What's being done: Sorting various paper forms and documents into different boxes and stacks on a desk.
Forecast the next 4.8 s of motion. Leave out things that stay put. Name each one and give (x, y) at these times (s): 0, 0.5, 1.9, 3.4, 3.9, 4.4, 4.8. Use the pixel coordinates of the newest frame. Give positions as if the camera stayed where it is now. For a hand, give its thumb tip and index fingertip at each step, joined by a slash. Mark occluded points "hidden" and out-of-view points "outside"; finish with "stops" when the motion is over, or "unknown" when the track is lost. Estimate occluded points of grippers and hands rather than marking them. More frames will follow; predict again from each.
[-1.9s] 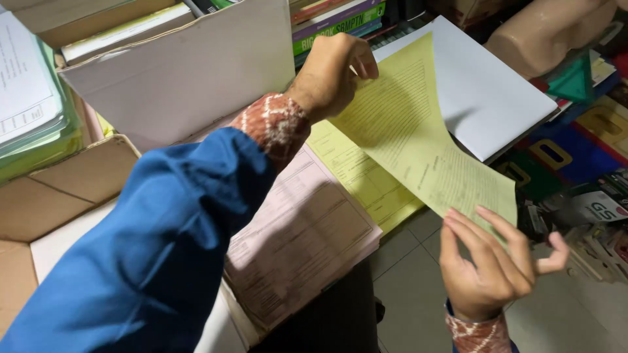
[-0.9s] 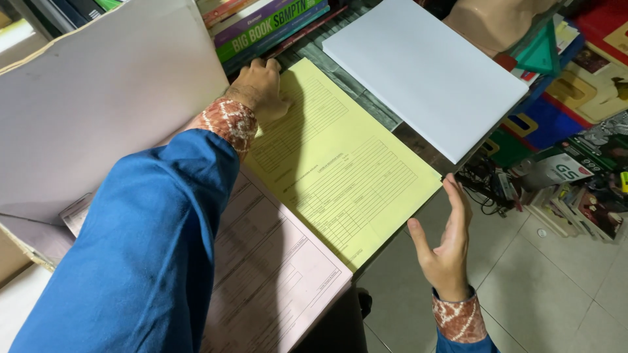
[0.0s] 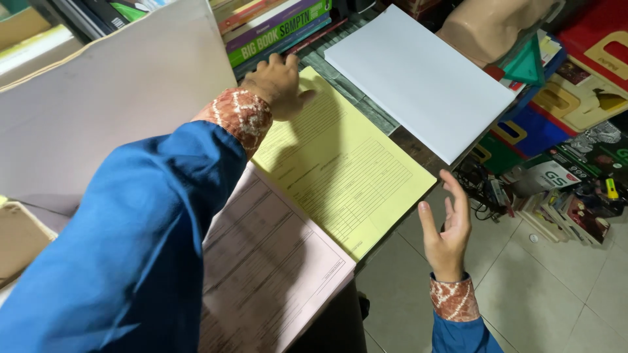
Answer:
blank white sheet: (13, 307) (13, 307) (152, 317) outside outside outside outside
left hand: (316, 94)/(294, 71) outside outside outside outside outside outside
right hand: (424, 203)/(444, 174) (386, 247)/(410, 223) outside outside outside outside outside

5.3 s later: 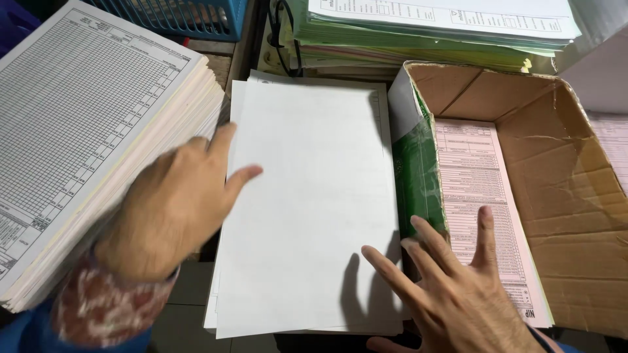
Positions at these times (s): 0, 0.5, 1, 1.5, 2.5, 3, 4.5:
pale pink checklist form: (476, 206) (476, 206) (476, 206) (476, 206) (476, 206) (480, 231) outside
left hand: (260, 178)/(231, 136) (274, 90)/(258, 64) (285, 82)/(250, 65) (364, 112)/(353, 90) outside/(483, 305) outside outside
right hand: (370, 343)/(367, 248) (414, 275)/(366, 244) (410, 271)/(369, 244) (414, 279)/(375, 251) (509, 337)/(510, 295) (522, 343)/(513, 329) outside

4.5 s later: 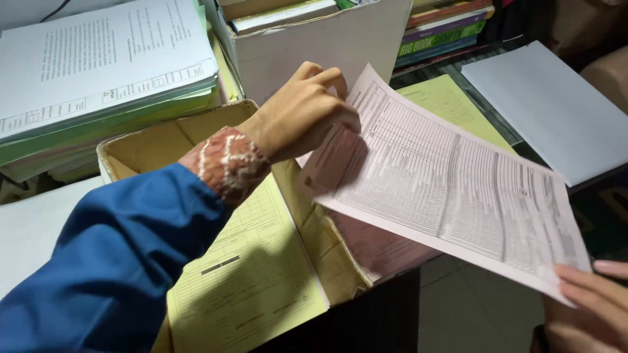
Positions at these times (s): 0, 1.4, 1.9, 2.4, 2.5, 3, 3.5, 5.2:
pale pink checklist form: (446, 186) (365, 184) (360, 176) (369, 174) (370, 180) (358, 183) (356, 184) (441, 182)
yellow table form with black bar: (240, 265) (240, 265) (240, 265) (240, 265) (240, 265) (240, 265) (240, 265) (376, 206)
left hand: (349, 131)/(359, 134) (333, 185)/(335, 149) (410, 274)/(398, 227) (354, 219)/(339, 227) (307, 249)/(287, 243) (356, 324)/(315, 270) (337, 301)/(323, 250) unknown
right hand: (558, 332)/(561, 285) (438, 254)/(456, 210) (434, 248)/(455, 204) (455, 244)/(474, 200) (473, 229)/(472, 201) (474, 220)/(463, 196) (454, 229)/(453, 199) (535, 188)/(508, 187)

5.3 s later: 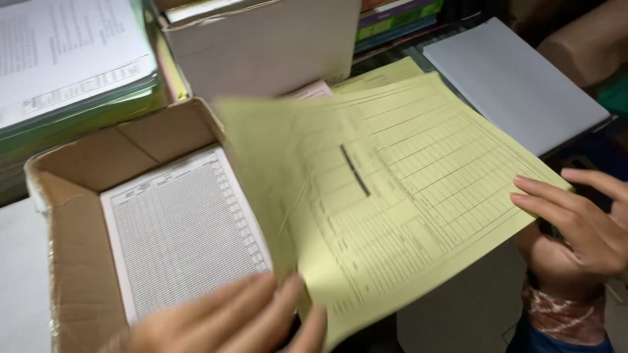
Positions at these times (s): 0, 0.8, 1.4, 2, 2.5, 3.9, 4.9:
yellow table form with black bar: (378, 186) (443, 132) (435, 136) (431, 141) (436, 139) (374, 156) (374, 156)
white grid form: (186, 240) (186, 240) (186, 240) (186, 240) (186, 240) (192, 272) (191, 280)
left hand: (319, 352)/(322, 307) (363, 75)/(399, 70) (361, 105)/(386, 74) (396, 105)/(396, 64) (437, 82)/(424, 59) (272, 349)/(254, 316) outside
right hand: (534, 223)/(511, 192) (457, 200)/(439, 197) (510, 169)/(512, 156) (508, 170)/(509, 154) (503, 179)/(513, 156) (376, 226)/(388, 189) (307, 324)/(311, 292)

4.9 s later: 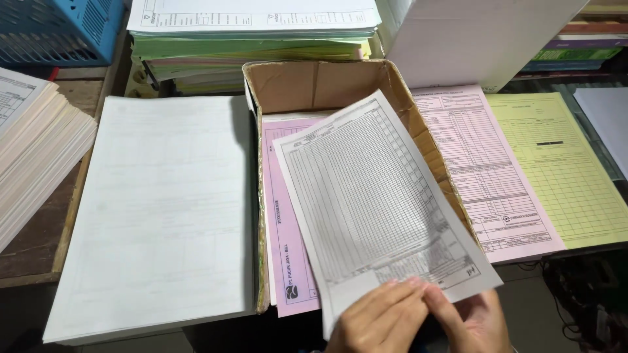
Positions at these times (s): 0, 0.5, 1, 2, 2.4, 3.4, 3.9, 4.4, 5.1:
white grid form: (378, 206) (497, 244) (350, 146) (184, 195) (201, 201) (186, 188) (196, 189) (177, 176) (177, 176)
purple-pink table form: (289, 226) (289, 226) (289, 226) (289, 226) (289, 226) (289, 226) (289, 226) (289, 226) (332, 198)
left hand: (428, 308)/(430, 298) (502, 229)/(557, 120) outside/(310, 3) (118, 132)/(95, 85) (147, 102)/(134, 85) (44, 288)/(111, 229) outside/(135, 260) (272, 307)/(282, 285) (381, 309)/(375, 293)
right hand: (429, 288)/(429, 264) (587, 229)/(589, 238) outside (221, 256)/(206, 250) (209, 248)/(186, 230) (233, 310)/(222, 220) (232, 303)/(212, 226) (343, 295)/(327, 242) (388, 282)/(376, 269)

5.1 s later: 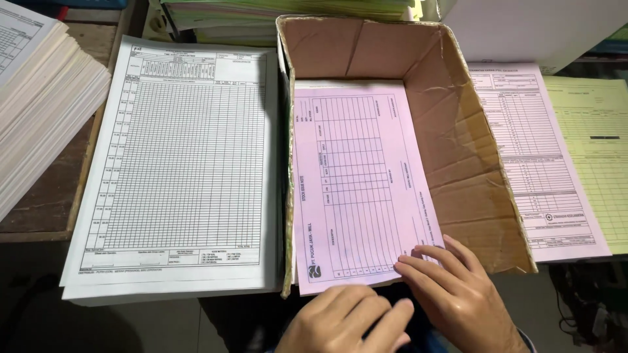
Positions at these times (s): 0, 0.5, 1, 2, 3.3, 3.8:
purple-pink table form: (361, 186) (367, 196) (466, 239) (547, 204) (510, 153) (508, 156)
left hand: (411, 318)/(405, 300) (392, 287)/(395, 283) outside/(501, 344) outside/(627, 63) (526, 248)/(531, 210) (508, 259)/(512, 211)
right hand: (411, 281)/(400, 266) (456, 270)/(443, 260) (603, 252)/(613, 246) outside (617, 207)/(625, 183) (580, 261)/(617, 201)

